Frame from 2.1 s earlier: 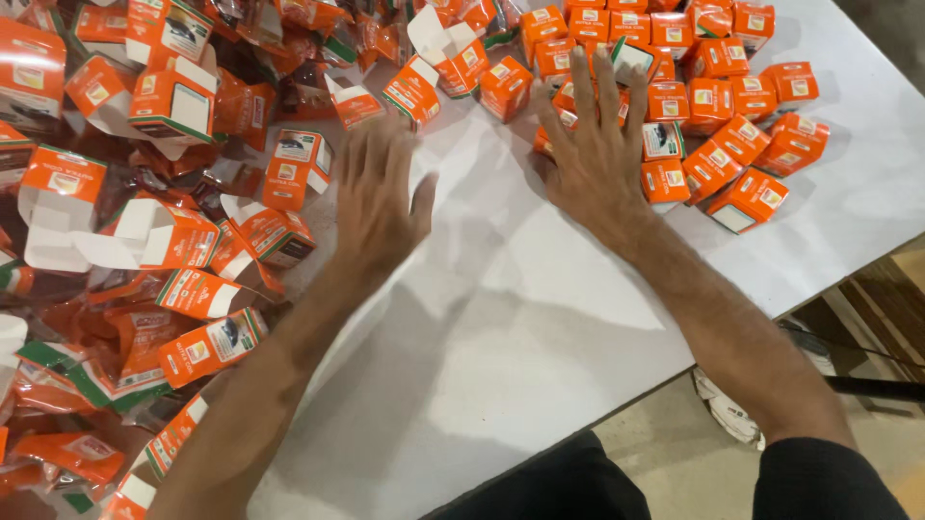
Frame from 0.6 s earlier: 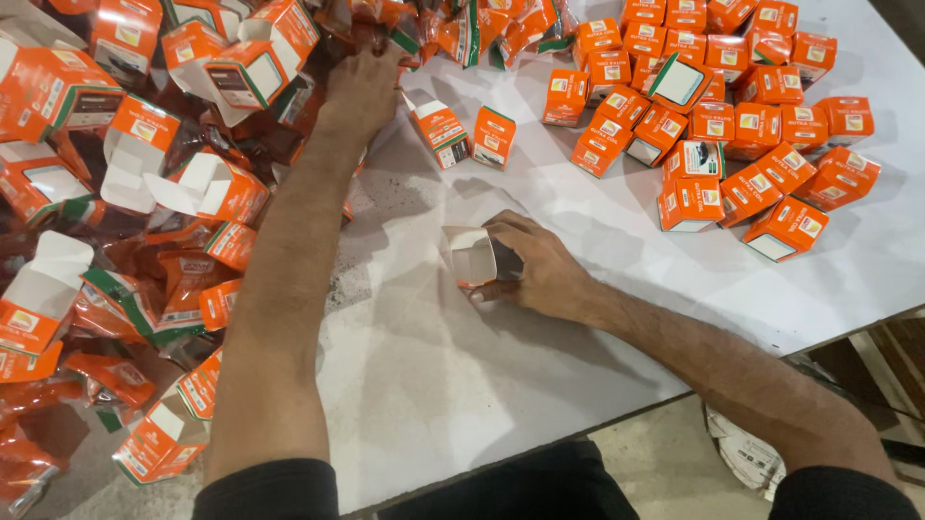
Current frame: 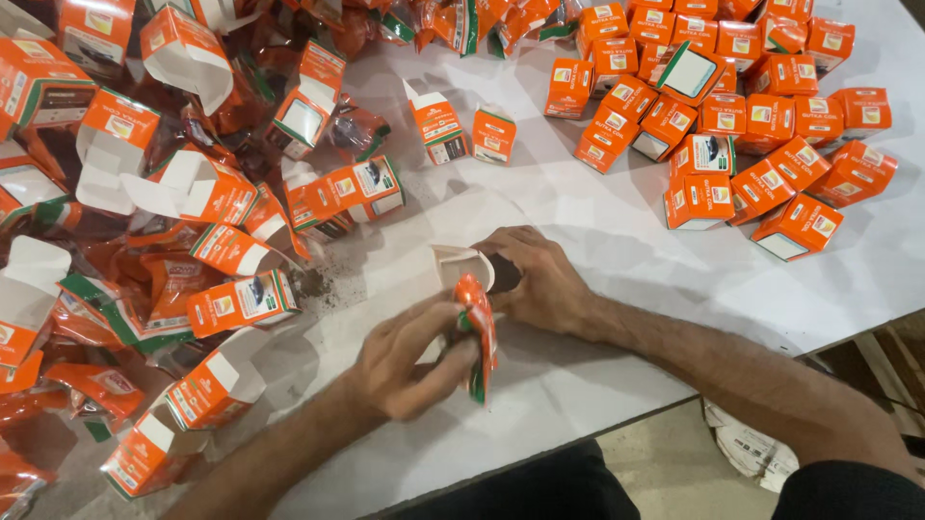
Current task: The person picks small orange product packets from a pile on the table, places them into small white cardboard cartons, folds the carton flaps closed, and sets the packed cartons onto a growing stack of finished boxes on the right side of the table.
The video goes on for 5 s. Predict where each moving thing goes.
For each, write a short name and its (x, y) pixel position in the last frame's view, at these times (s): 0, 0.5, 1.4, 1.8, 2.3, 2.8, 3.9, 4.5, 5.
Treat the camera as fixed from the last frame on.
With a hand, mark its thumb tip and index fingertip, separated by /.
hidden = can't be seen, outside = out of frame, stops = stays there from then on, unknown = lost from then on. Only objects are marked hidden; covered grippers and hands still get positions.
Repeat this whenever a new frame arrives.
small orange carton: (477, 270) (474, 272) (459, 266) (476, 277) (481, 275) (596, 152) (614, 185) stops
small orange carton: (493, 134) (493, 134) (493, 134) (493, 134) (493, 134) (468, 164) (506, 260) (487, 270) (470, 258)
orange product packet: (476, 332) (467, 274) (458, 269) hidden hidden hidden hidden hidden hidden
left hand: (462, 338)/(466, 328) (468, 266)/(448, 233) (456, 268)/(460, 254) (470, 305)/(472, 272) (453, 309)/(461, 290) (492, 200)/(463, 150) (468, 280)/(470, 275) (477, 271)/(478, 249) (464, 246)/(452, 227)
right hand: (477, 304)/(476, 252) (474, 303)/(484, 248) (476, 298)/(467, 248) (484, 302)/(495, 261) (476, 299)/(485, 248) (532, 210)/(573, 125) (485, 295)/(481, 235) (484, 295)/(479, 241) (477, 291)/(492, 219)

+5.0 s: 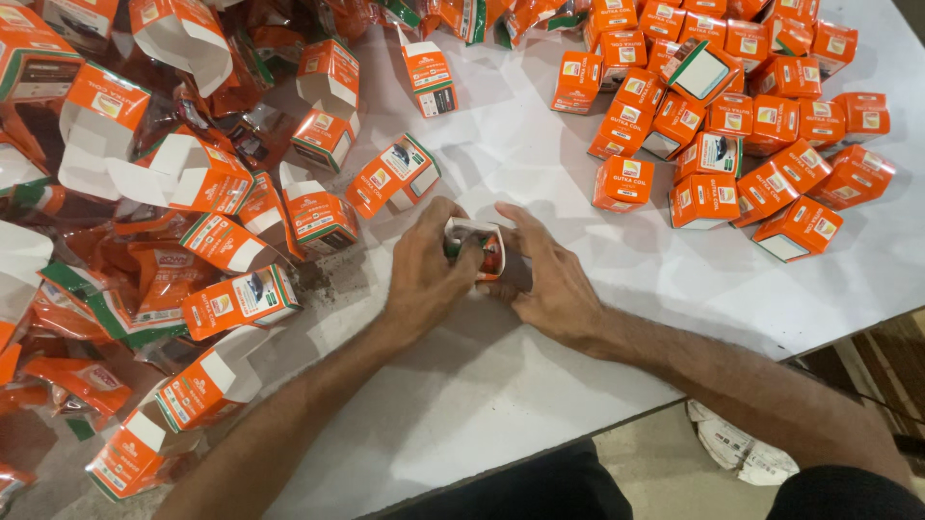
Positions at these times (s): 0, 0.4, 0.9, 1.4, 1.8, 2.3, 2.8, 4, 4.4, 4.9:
small orange carton: (487, 256) (472, 256) (472, 256) (468, 257) (472, 260) (484, 264) (570, 156) (583, 115) stops
small orange carton: (393, 176) (393, 176) (393, 176) (393, 176) (393, 176) (393, 176) (393, 176) (488, 245) (488, 261) (485, 264)
orange product packet: (483, 254) (470, 261) (471, 261) (468, 264) (473, 271) hidden hidden hidden hidden hidden
orange product packet: hidden hidden hidden hidden hidden hidden hidden (370, 158) (410, 197) (486, 270)
left hand: (470, 242)/(458, 223) (458, 250)/(464, 229) (459, 266)/(462, 240) (445, 256)/(466, 243) (469, 256)/(474, 229) (467, 292)/(469, 273) (426, 224)/(412, 176) (384, 183)/(359, 133) (417, 232)/(405, 206) (474, 277)/(482, 246)
right hand: (483, 288)/(501, 215) (482, 289)/(482, 242) (488, 289)/(482, 247) (484, 292)/(483, 251) (484, 290)/(499, 266) (485, 292)/(504, 254) (530, 207)/(549, 146) (483, 277)/(484, 213) (484, 294)/(485, 231) (502, 288)/(491, 232)

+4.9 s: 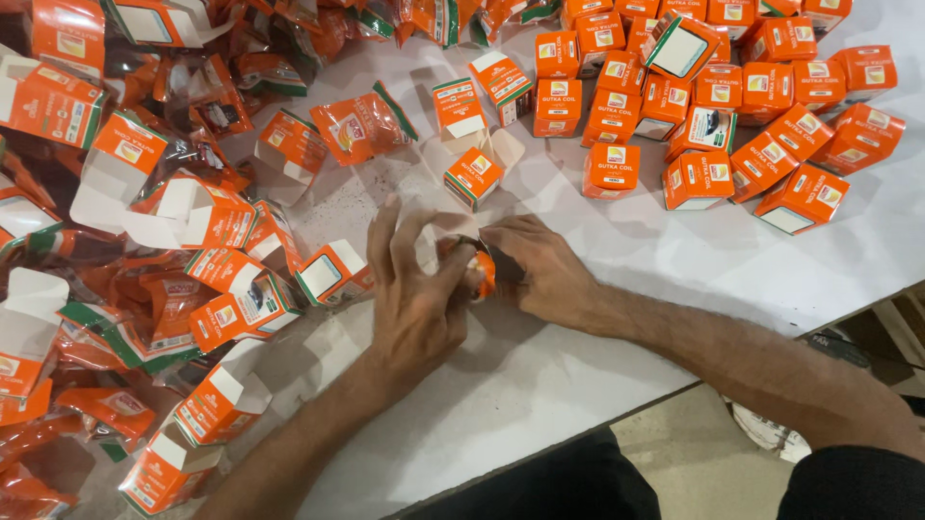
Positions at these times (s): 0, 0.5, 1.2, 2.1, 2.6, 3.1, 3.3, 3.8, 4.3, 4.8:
small orange carton: (477, 263) (475, 265) (463, 256) (489, 258) (508, 224) (647, 60) stops
small orange carton: (476, 175) (476, 175) (476, 175) (476, 175) (476, 175) (493, 206) (470, 242) (480, 255) (463, 258) (456, 255)
orange product packet: (476, 270) (469, 270) (460, 258) hidden hidden hidden hidden hidden hidden hidden
orange product packet: (363, 126) (363, 126) (363, 126) (363, 126) (363, 126) (363, 126) (383, 125) (443, 280) (452, 267) (449, 260)
left hand: (465, 278)/(468, 247) (462, 247)/(465, 241) (465, 253)/(456, 238) (465, 277)/(464, 260) (472, 254)/(467, 229) (477, 249)/(468, 198) (383, 145)/(375, 86) (436, 298)/(434, 264) (452, 282)/(452, 249) (454, 248)/(443, 250)
right hand: (498, 285)/(482, 231) (477, 304)/(472, 236) (480, 292)/(472, 246) (485, 286)/(500, 241) (512, 244)/(504, 180) (501, 226)/(486, 193) (481, 271)/(485, 205) (486, 279)/(472, 226) (488, 287)/(479, 229) (485, 285)/(481, 224)

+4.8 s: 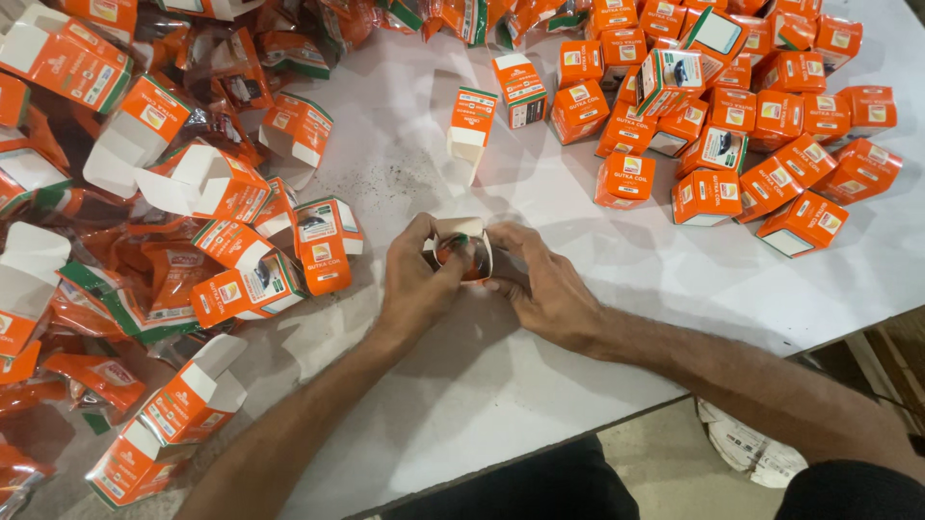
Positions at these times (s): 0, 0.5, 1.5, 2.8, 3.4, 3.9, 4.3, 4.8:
small orange carton: (464, 253) (462, 262) (470, 272) (579, 179) stops
small orange carton: (471, 123) (471, 123) (471, 123) (491, 246) (487, 256) (480, 265) (467, 263) (471, 266)
orange product packet: hidden hidden hidden (469, 80) (475, 282) (471, 268) stops
left hand: (463, 246)/(452, 247) (448, 249)/(450, 252) (461, 301)/(458, 289) (454, 102)/(463, 68) (461, 295)/(456, 288) (465, 259)/(444, 221) (462, 265)/(462, 251) (446, 254)/(452, 255)
right hand: (490, 285)/(492, 224) (489, 294)/(472, 250) (479, 309)/(480, 232) (492, 283)/(493, 221) (497, 301)/(488, 244) (486, 305)/(484, 240) (490, 295)/(472, 250) (486, 297)/(482, 262)

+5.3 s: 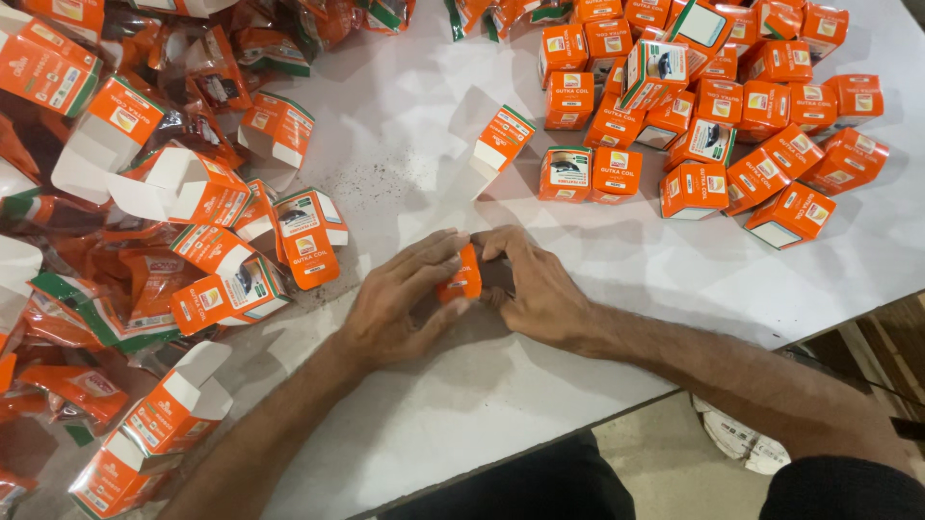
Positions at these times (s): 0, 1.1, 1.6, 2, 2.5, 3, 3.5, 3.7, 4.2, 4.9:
small orange carton: (465, 272) (644, 91) stops
small orange carton: (499, 143) (519, 125) (474, 244) (470, 262) (468, 267) (474, 264) (461, 265) (452, 266) (457, 268) (470, 270)
orange product packet: hidden hidden hidden hidden (433, 65) (470, 264) (458, 271) (452, 270) hidden hidden
orange product packet: hidden hidden hidden (482, 90) (441, 96) (476, 91) stops
orange product packet: hidden hidden hidden (397, 57) (387, 65) (371, 76) stops
left hand: (459, 303)/(456, 267) (513, 158)/(515, 95) unknown
right hand: (484, 292)/(488, 248) (564, 193)/(551, 121) (486, 267)/(478, 208) (484, 292)/(468, 227) (472, 301)/(470, 238) (487, 302)/(473, 253) (473, 308)/(477, 249) (472, 302)/(475, 246) (475, 300)/(469, 259) (474, 300)/(497, 256)

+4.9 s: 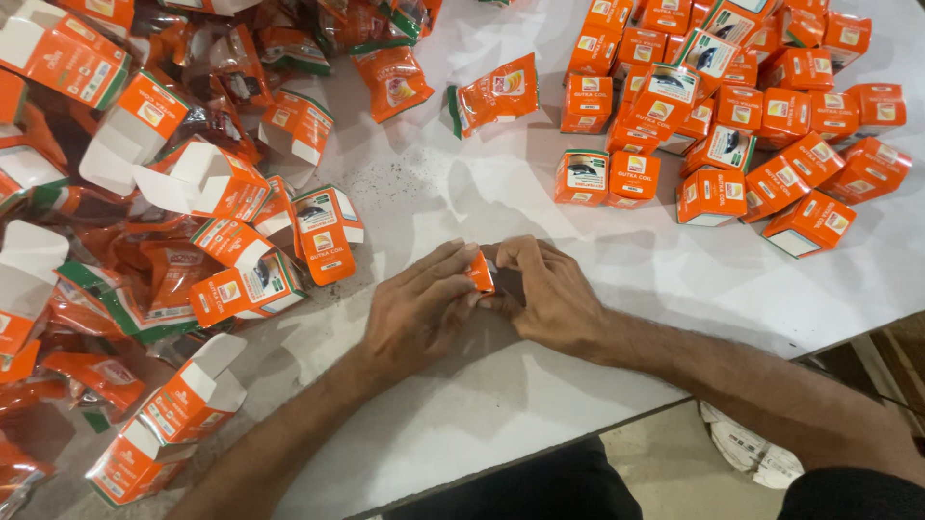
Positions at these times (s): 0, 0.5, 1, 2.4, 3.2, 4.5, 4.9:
small orange carton: (483, 272) (527, 174) (516, 142) stops
small orange carton: (327, 234) (323, 227) (492, 243) (493, 268) (467, 256) (478, 271) (535, 175)
orange product packet: (494, 95) (494, 95) (502, 75) (481, 276) (460, 255) hidden hidden
left hand: (471, 299)/(465, 286) (371, 267)/(366, 233) (498, 96)/(483, 60) (473, 295)/(476, 264) (465, 266)/(455, 247) (477, 308)/(471, 291) (303, 302)/(261, 263)
right hand: (486, 302)/(511, 259) (518, 234)/(525, 171) (489, 278)/(493, 218) (492, 306)/(484, 248) (484, 295)/(479, 239) (491, 294)/(493, 238) (519, 218)/(528, 163)

